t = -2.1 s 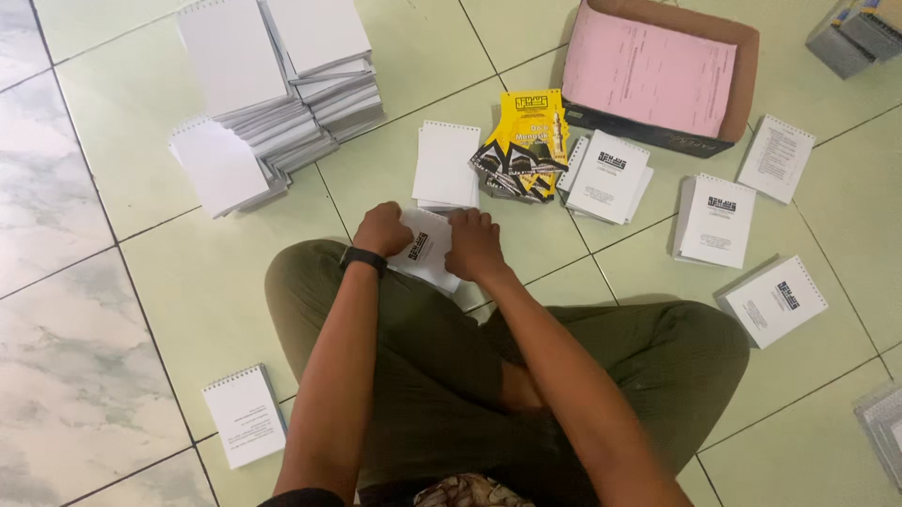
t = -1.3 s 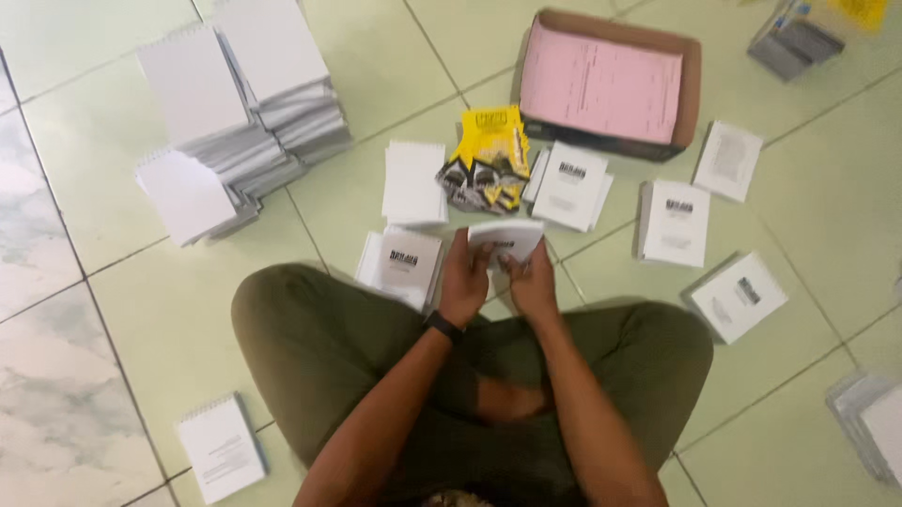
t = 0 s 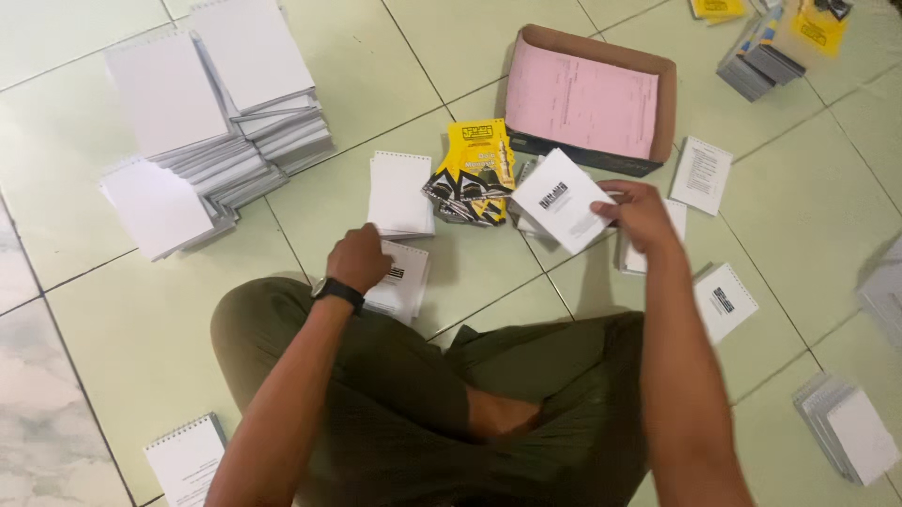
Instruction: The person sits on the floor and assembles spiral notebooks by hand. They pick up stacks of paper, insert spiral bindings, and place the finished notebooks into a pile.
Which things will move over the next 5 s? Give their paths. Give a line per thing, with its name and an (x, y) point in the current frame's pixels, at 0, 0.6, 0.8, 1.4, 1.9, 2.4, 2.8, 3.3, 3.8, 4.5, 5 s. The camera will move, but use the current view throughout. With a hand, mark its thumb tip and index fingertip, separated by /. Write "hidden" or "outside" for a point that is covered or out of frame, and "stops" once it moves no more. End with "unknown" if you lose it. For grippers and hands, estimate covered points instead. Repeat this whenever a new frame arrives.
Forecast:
white printed page stack: (400, 279) (391, 275) (391, 276) (385, 280) (391, 284) (444, 280) (493, 265) (501, 254) (564, 193) stops
left hand: (391, 267)/(376, 254) (382, 272)/(366, 263) (382, 270)/(371, 264) (389, 276)/(362, 267) (388, 280)/(379, 275) (444, 284)/(435, 254) (480, 273)/(475, 251) (488, 264)/(479, 260) (369, 272)/(346, 259) (370, 274)/(358, 272) (373, 271)/(359, 265)
right hand: (588, 211)/(592, 188) (573, 198)/(589, 195) (431, 300)/(431, 287) (406, 297)/(420, 288) (408, 300)/(420, 291) (455, 293)/(463, 268) (502, 288)/(507, 255) (510, 276)/(518, 266) (569, 203)/(586, 195) (424, 293)/(438, 287) (428, 296)/(439, 287)

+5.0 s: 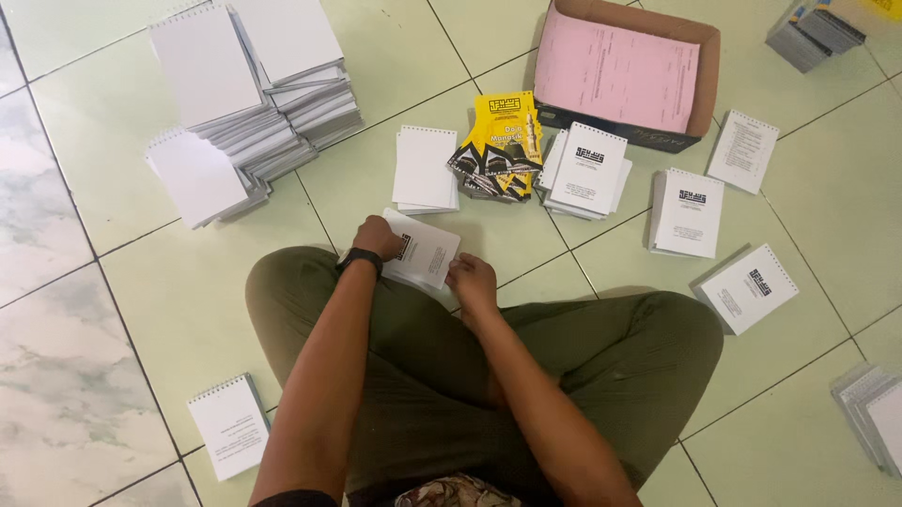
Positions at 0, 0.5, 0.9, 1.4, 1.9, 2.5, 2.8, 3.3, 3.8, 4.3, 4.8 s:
white printed page stack: (420, 251) (448, 248) (501, 235) (496, 239) (557, 219) (589, 165) stops
white printed page stack: (748, 289) (748, 289) (748, 289) (748, 289) (748, 289) (748, 289) (748, 289) (756, 289) (760, 283) (687, 263) (506, 229)
left hand: (398, 244)/(384, 239) (429, 250)/(420, 229) (469, 246)/(465, 227) (472, 248)/(466, 232) (504, 248)/(487, 239) (508, 278)/(496, 268) (504, 278)/(493, 269) (501, 277)/(492, 270) (500, 279)/(492, 270) (552, 257)/(548, 244) (489, 250)/(473, 209)
right hand: (451, 269)/(462, 261) (465, 269)/(477, 247) (523, 251)/(537, 238) (517, 255)/(528, 239) (585, 229)/(591, 223) (619, 178)/(641, 166) (737, 205)/(774, 208) (737, 286)/(763, 301) (740, 272)/(814, 295) (659, 269)/(761, 233) (496, 257)/(542, 218)

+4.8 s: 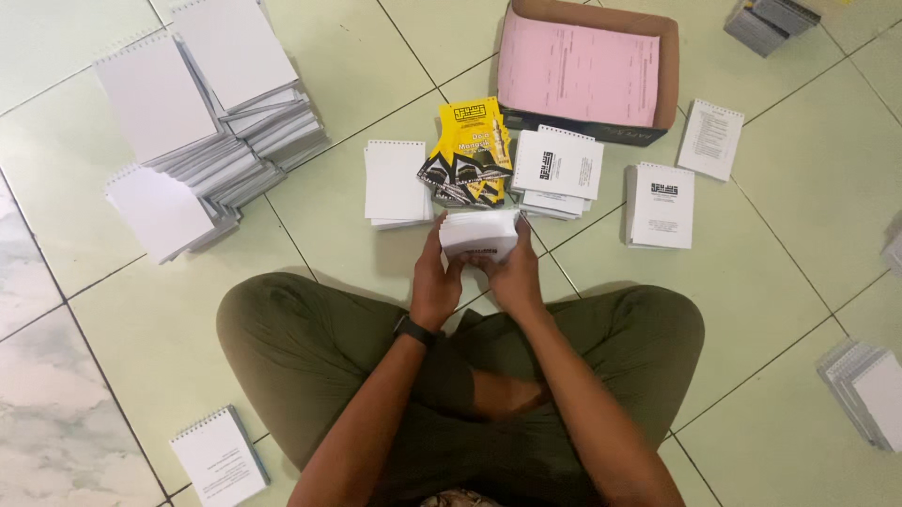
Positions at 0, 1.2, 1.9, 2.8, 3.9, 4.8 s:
left hand: (461, 259)/(441, 219) (476, 289)/(477, 262) (483, 277)/(480, 262) (488, 267)/(483, 250) (488, 260)/(477, 247) (490, 259)/(479, 246)
right hand: (470, 265)/(512, 221) (481, 264)/(501, 253) (535, 249)/(510, 269) (530, 249)/(513, 269) stops

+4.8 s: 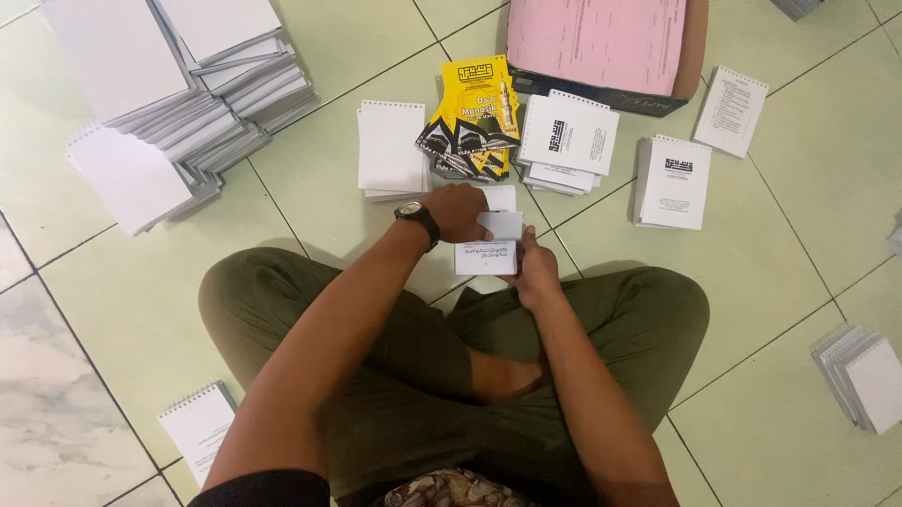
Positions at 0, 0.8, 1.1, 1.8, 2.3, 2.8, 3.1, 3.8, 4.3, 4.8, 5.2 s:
white printed page stack: (492, 217) (493, 216) (494, 216) (494, 215) (459, 209) (431, 247) (453, 243) (479, 252) (483, 245) (481, 238) (483, 236)
white printed page stack: hidden hidden hidden hidden (514, 240) (571, 140) stops
left hand: (492, 240)/(481, 225) (495, 242)/(485, 221) (495, 241)/(487, 217) (496, 238)/(488, 216) (451, 255)/(464, 226) (417, 277)/(429, 267) (460, 276)/(471, 257) (481, 281)/(482, 279) (490, 257)/(476, 239) (487, 243)/(469, 243) (488, 235)/(475, 236)
right hand: (531, 232)/(510, 249) (532, 234)/(509, 250) (532, 233)/(510, 250) (522, 239)/(509, 249) (538, 256)/(540, 244) (591, 167)/(610, 160) (541, 217)/(524, 232) (514, 229)/(500, 242) (533, 235)/(506, 253) stops

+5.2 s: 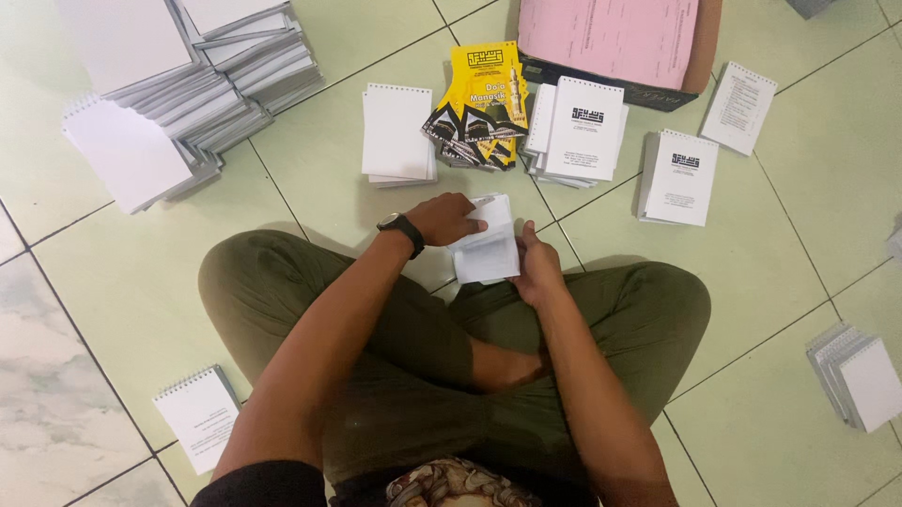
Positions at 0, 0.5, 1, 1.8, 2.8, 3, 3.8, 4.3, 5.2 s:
white printed page stack: (485, 225) (485, 223) (485, 220) (484, 220) (484, 220) (488, 220) (453, 196) (461, 190) (478, 219)
white printed page stack: hidden hidden hidden hidden (487, 264) (487, 264) (606, 147) (579, 115) (583, 117)
left hand: (491, 224)/(477, 225) (489, 233)/(475, 242) (489, 234)/(476, 239) (486, 232)/(474, 240) (488, 232)/(476, 233) (489, 233)/(483, 218) (432, 226)/(422, 224) (442, 233)/(439, 224) (464, 231)/(458, 203)
right hand: (532, 227)/(505, 242) (531, 227)/(506, 244) (533, 228)/(507, 243) (531, 228)/(507, 243) (526, 230)/(506, 241) (497, 254)/(500, 246) (646, 150)/(645, 123) (614, 111)/(623, 105) (496, 241)/(494, 214)

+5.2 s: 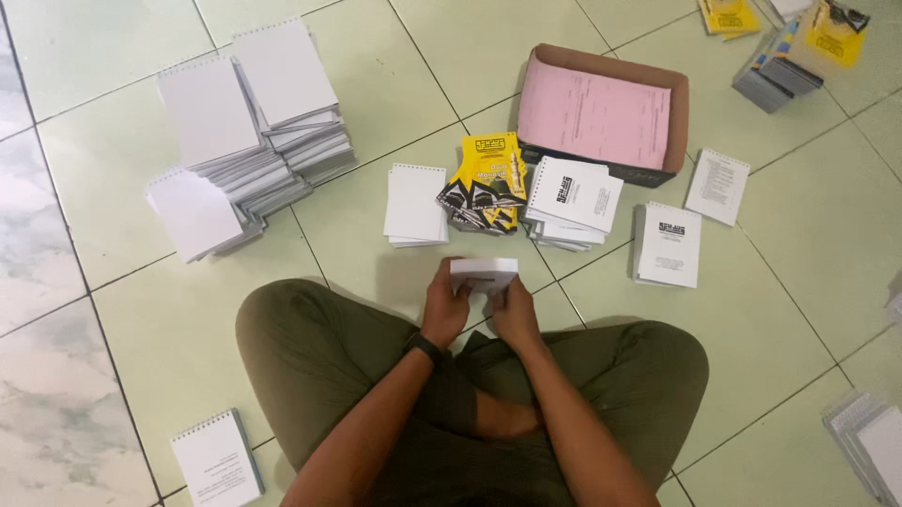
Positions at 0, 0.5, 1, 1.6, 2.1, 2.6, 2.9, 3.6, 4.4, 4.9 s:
white printed page stack: (483, 275) (482, 272) (381, 209) (372, 195) (286, 156) (274, 163) (269, 163) (386, 215) (487, 259) (488, 258)
yellow and black cover: (492, 169) (492, 169) (486, 163) (467, 163) (347, 185) (343, 189) (338, 190) (354, 213) hidden hidden
blank white punched sheet: (416, 201) (416, 201) (416, 201) (416, 201) (416, 201) (416, 201) (413, 207) (389, 219) (491, 266) (490, 266)
left hand: (470, 284)/(465, 260) (464, 282)/(468, 274) (377, 211)/(370, 201) (367, 191)/(363, 178) (311, 185)/(292, 172) (302, 186)/(291, 179) (298, 186)/(294, 186) (365, 207)/(359, 196) (466, 268)/(457, 237) (462, 265)/(462, 235)
right hand: (500, 296)/(498, 272) (499, 301)/(495, 286) (484, 185)/(516, 155) (464, 186)/(464, 187) (407, 250)/(402, 223) (422, 248)/(413, 247) (417, 247)/(411, 244) (388, 273)/(371, 262) (492, 279)/(503, 254) (492, 283)/(498, 266)

